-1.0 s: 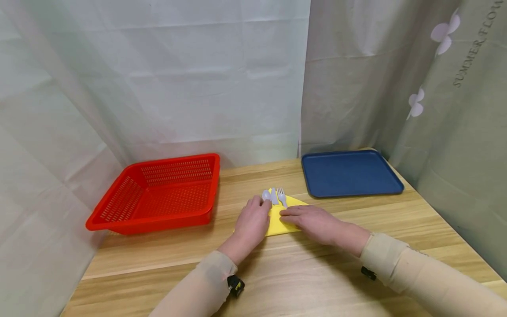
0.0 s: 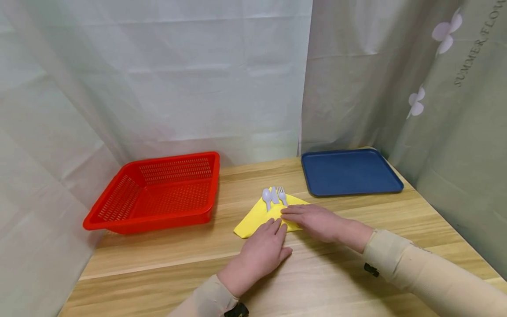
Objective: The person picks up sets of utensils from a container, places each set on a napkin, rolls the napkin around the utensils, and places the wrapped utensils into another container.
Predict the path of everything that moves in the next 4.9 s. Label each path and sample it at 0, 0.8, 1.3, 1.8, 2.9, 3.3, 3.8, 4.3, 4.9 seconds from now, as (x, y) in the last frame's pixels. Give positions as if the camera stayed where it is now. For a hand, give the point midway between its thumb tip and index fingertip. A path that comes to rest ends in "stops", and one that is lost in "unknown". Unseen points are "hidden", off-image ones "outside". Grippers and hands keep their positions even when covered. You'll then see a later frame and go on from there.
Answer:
right hand: (282, 222) (291, 220) (295, 221) (300, 220) (304, 217) (303, 218) (306, 218) (304, 223) (299, 219)

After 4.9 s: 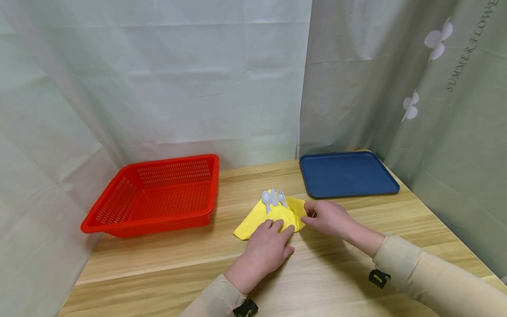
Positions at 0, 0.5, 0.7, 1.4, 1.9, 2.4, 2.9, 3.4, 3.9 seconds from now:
left hand: (284, 239) (284, 239) (284, 239) (285, 239) (284, 242) (281, 245) (270, 243) (267, 230) (270, 230)
right hand: (298, 220) (294, 220) (291, 220) (284, 224) (278, 225) (276, 225) (276, 226) (277, 229) (280, 229)

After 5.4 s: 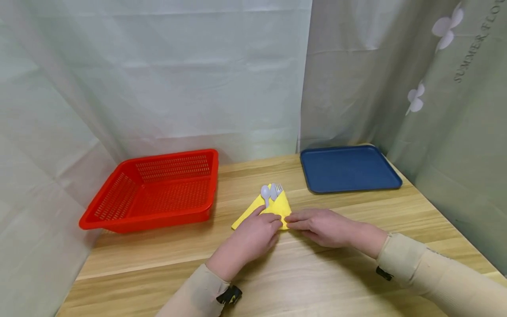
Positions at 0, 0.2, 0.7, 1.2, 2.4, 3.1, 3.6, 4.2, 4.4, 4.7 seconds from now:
right hand: (287, 230) (287, 230) (290, 230) (282, 233) (273, 237) stops

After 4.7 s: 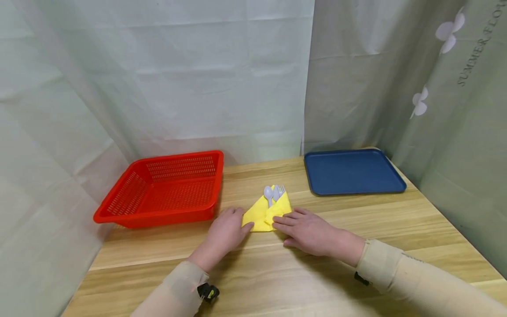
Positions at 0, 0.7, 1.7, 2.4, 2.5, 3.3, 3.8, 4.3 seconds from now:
yellow napkin: (269, 213) (269, 213) (270, 211) (274, 210) (274, 210) (276, 209) (279, 209) (280, 208)
left hand: (239, 219) (239, 223) (248, 220) (259, 215) (259, 215) (263, 214) (267, 216) (271, 219)

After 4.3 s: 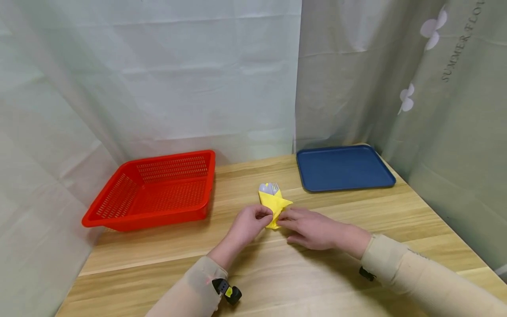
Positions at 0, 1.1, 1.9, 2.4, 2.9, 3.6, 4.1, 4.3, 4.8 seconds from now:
left hand: (264, 218) (271, 229) (274, 232) (271, 232) (270, 230) (272, 233) stops
right hand: (274, 233) (284, 235) (284, 222) (285, 224) (284, 225) (284, 224) (281, 213) (280, 216) (280, 222)

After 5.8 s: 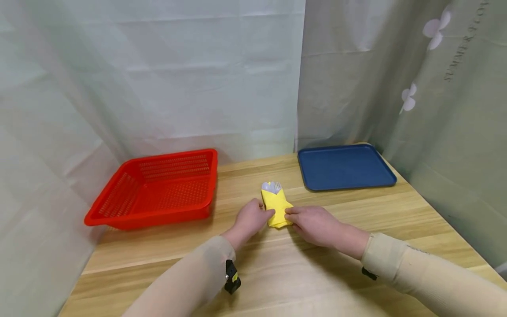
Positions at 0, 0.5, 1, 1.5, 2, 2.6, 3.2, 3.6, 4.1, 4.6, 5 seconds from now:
yellow napkin: (276, 206) (276, 206) (277, 206) (277, 205) (278, 205) (275, 196) (266, 189) (264, 188) stops
white plastic utensil set: (272, 188) (272, 188) (273, 187) (274, 185) (274, 181) (268, 171) (257, 164) (255, 163) (252, 160) (254, 159) (257, 160)
left hand: (260, 210) (265, 215) (267, 214) (268, 212) (269, 211) (270, 203) (268, 197) (266, 196) (263, 193) stops
right hand: (282, 223) (283, 223) (283, 224) (283, 224) (284, 225) (282, 217) (274, 204) (269, 197) stops

